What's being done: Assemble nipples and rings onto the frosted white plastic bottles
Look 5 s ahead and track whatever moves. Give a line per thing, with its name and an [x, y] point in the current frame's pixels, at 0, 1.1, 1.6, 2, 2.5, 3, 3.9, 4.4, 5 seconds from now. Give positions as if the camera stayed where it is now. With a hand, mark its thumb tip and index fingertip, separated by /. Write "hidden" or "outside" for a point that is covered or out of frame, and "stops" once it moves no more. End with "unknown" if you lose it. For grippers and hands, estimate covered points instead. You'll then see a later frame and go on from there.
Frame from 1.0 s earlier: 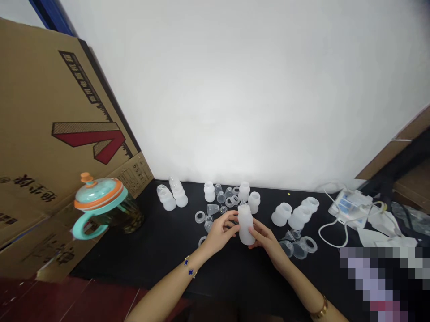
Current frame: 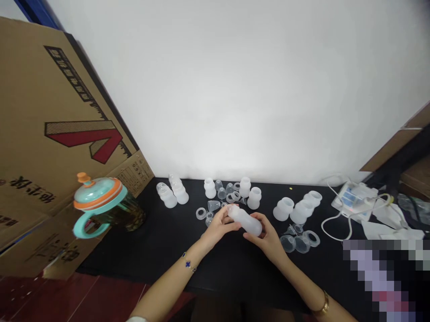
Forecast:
frosted white baby bottle: [245, 221] [244, 225] [250, 223] [249, 224] [248, 225] [246, 226] [242, 233] stops
clear plastic bottle cap: [214, 206] [214, 206] [214, 206] [216, 207] [216, 198] [223, 202] [220, 198] [226, 204] [231, 208]
left hand: [242, 224]/[239, 206] [237, 216]/[239, 208] [218, 202]/[219, 195] [216, 210]/[218, 201] [214, 196]/[217, 192] [220, 201]/[222, 196] [215, 196]/[218, 196] [223, 203]/[226, 198] [227, 206]/[230, 201]
right hand: [245, 233]/[250, 218] [248, 226]/[238, 224] [249, 227]/[242, 223] [248, 227]/[242, 223] [247, 228]/[241, 223] [245, 230]/[239, 227] [241, 240]/[236, 235] stops

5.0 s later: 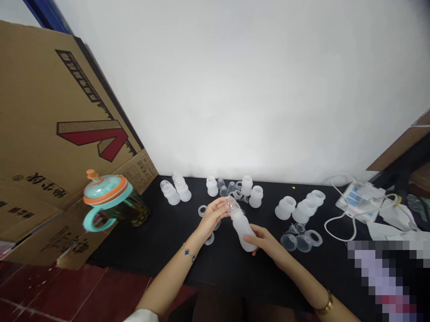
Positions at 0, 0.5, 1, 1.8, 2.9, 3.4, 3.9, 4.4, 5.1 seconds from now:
left hand: [229, 204]/[232, 199] [231, 206]/[234, 201] [232, 207]/[234, 201] [232, 207]/[234, 202] [233, 210]/[235, 202] [240, 223]/[233, 194] [233, 220]/[234, 197] stops
right hand: [243, 236]/[238, 232] [243, 236]/[237, 232] [242, 236]/[238, 233] [243, 234]/[238, 233] [243, 236]/[238, 233] [245, 229]/[238, 229] [249, 226]/[242, 231] [248, 227]/[241, 231] [246, 228]/[242, 232]

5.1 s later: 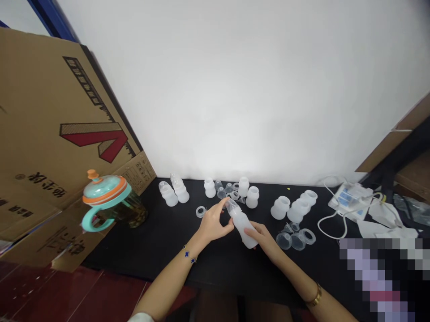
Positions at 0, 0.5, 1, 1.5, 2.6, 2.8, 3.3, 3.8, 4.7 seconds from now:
frosted white baby bottle: [245, 229] [244, 229] [246, 222] stops
right hand: [243, 227]/[239, 231] [243, 228]/[239, 231] [251, 218]/[240, 226] [245, 226]/[246, 213] [245, 224]/[245, 213] [246, 226]/[248, 212] [245, 229]/[245, 214] [248, 223]/[245, 214] [248, 230]/[246, 216]

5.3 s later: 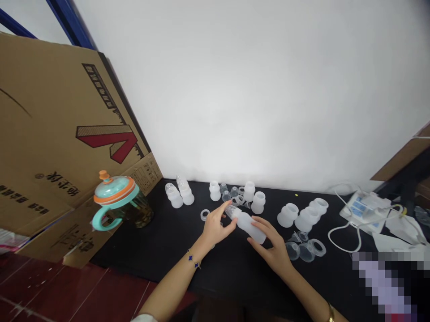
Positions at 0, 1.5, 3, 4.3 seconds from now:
frosted white baby bottle: [251, 227] [252, 232] [252, 226] [202, 190]
clear plastic bottle cap: [232, 211] [235, 219] [246, 211] [191, 186]
left hand: [234, 219]/[232, 201] [237, 228]/[235, 208] [246, 233]/[241, 206] [210, 196]/[198, 188]
right hand: [252, 238]/[250, 223] [251, 239]/[251, 220] [248, 235]/[250, 215] [247, 239]/[252, 212]

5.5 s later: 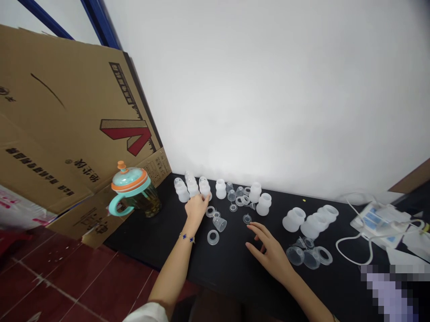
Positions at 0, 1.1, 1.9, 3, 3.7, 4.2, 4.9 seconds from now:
translucent screw ring: [213, 237] [213, 237] [213, 237] [214, 237] [234, 234] [250, 229] [250, 231]
clear plastic bottle cap: [220, 224] [220, 224] [220, 224] [220, 224] [225, 216] [231, 216] [231, 216]
left hand: [210, 195]/[205, 203] [214, 192]/[209, 182] [215, 193]/[210, 186] [220, 233]/[212, 233] [239, 253]/[246, 240] [250, 249]/[252, 246] [249, 236]/[254, 229]
right hand: [250, 243]/[246, 227] [249, 244]/[245, 232] [249, 243]/[245, 232] [250, 242]/[248, 240] [249, 244]/[246, 240] [257, 245]/[253, 247] [255, 238]/[251, 226]

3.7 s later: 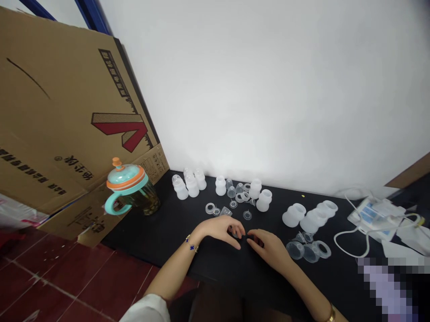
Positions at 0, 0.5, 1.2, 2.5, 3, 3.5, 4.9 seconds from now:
translucent screw ring: [235, 231] [250, 225] [250, 227] [250, 225] stops
clear silicone nipple: [247, 215] [247, 215] [247, 215] [254, 223] [260, 223] stops
left hand: [240, 249]/[246, 236] [250, 245]/[252, 242] [249, 232]/[255, 225] [240, 214]/[255, 213] [236, 208]/[246, 195] [247, 222]/[251, 215] [248, 229]/[249, 228]
right hand: [249, 239]/[247, 236] [257, 240]/[253, 243] [255, 234]/[251, 222] [252, 229]/[252, 219] [255, 226]/[253, 220] [260, 223]/[254, 221] [258, 224]/[254, 220]

